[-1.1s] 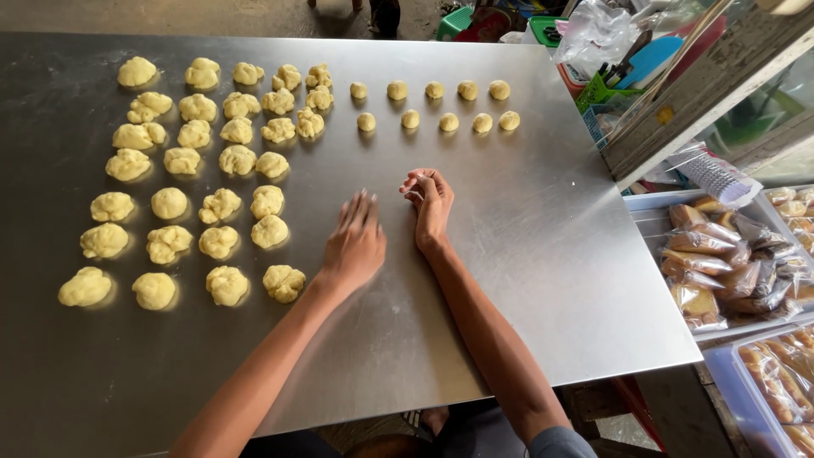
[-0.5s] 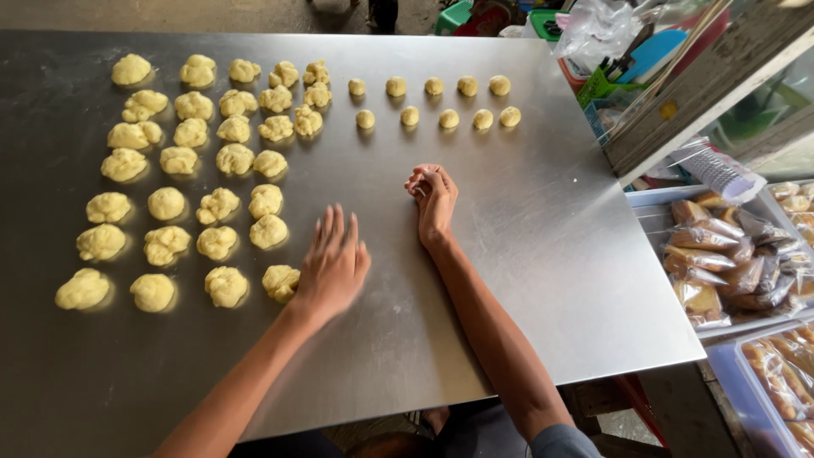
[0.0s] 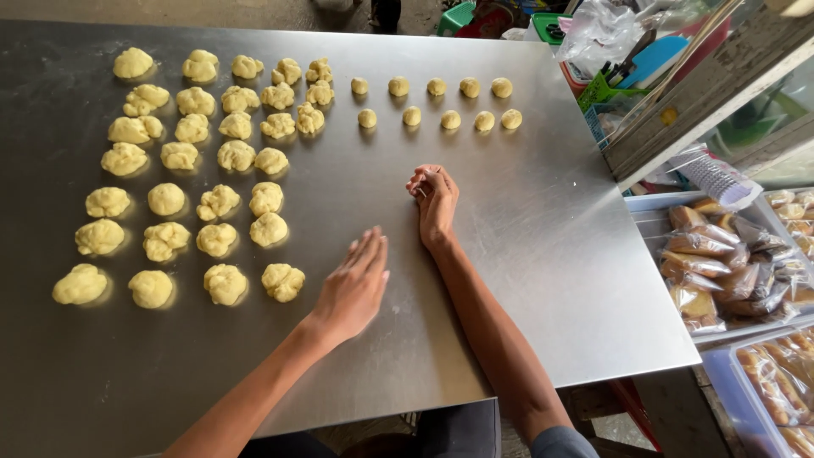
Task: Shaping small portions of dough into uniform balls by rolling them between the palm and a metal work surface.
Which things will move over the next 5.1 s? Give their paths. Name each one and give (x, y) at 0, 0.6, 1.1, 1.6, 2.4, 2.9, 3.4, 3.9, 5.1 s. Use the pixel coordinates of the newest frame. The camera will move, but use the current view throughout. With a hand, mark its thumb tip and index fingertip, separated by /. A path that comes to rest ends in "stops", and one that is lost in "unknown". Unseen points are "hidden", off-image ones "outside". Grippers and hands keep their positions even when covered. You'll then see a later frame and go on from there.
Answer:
left hand: (384, 273)/(385, 242) (394, 273)/(395, 239) (409, 251)/(410, 220) (409, 227)/(404, 191) (402, 292)/(403, 257) (419, 266)/(424, 238) (414, 248)/(413, 222) (378, 238)/(372, 210) (378, 262)/(367, 229)
right hand: (426, 170)/(418, 172) (423, 170)/(414, 171) (422, 171)/(413, 172) (414, 172)/(404, 173) (414, 174)/(404, 175) (413, 175)/(403, 176) (411, 175)/(401, 177) (413, 175)/(404, 177) (437, 168)/(422, 167)

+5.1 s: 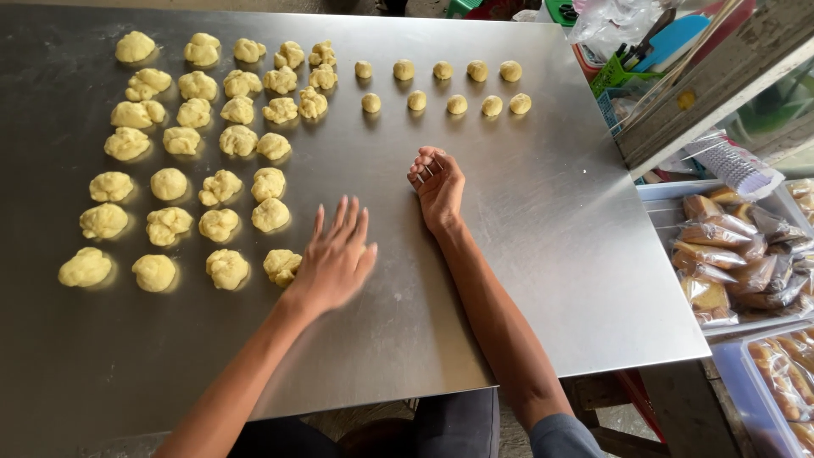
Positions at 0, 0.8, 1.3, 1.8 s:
left hand: (376, 247)/(366, 213) (378, 215)/(376, 185) (371, 261)/(354, 224) (394, 286)/(396, 247)

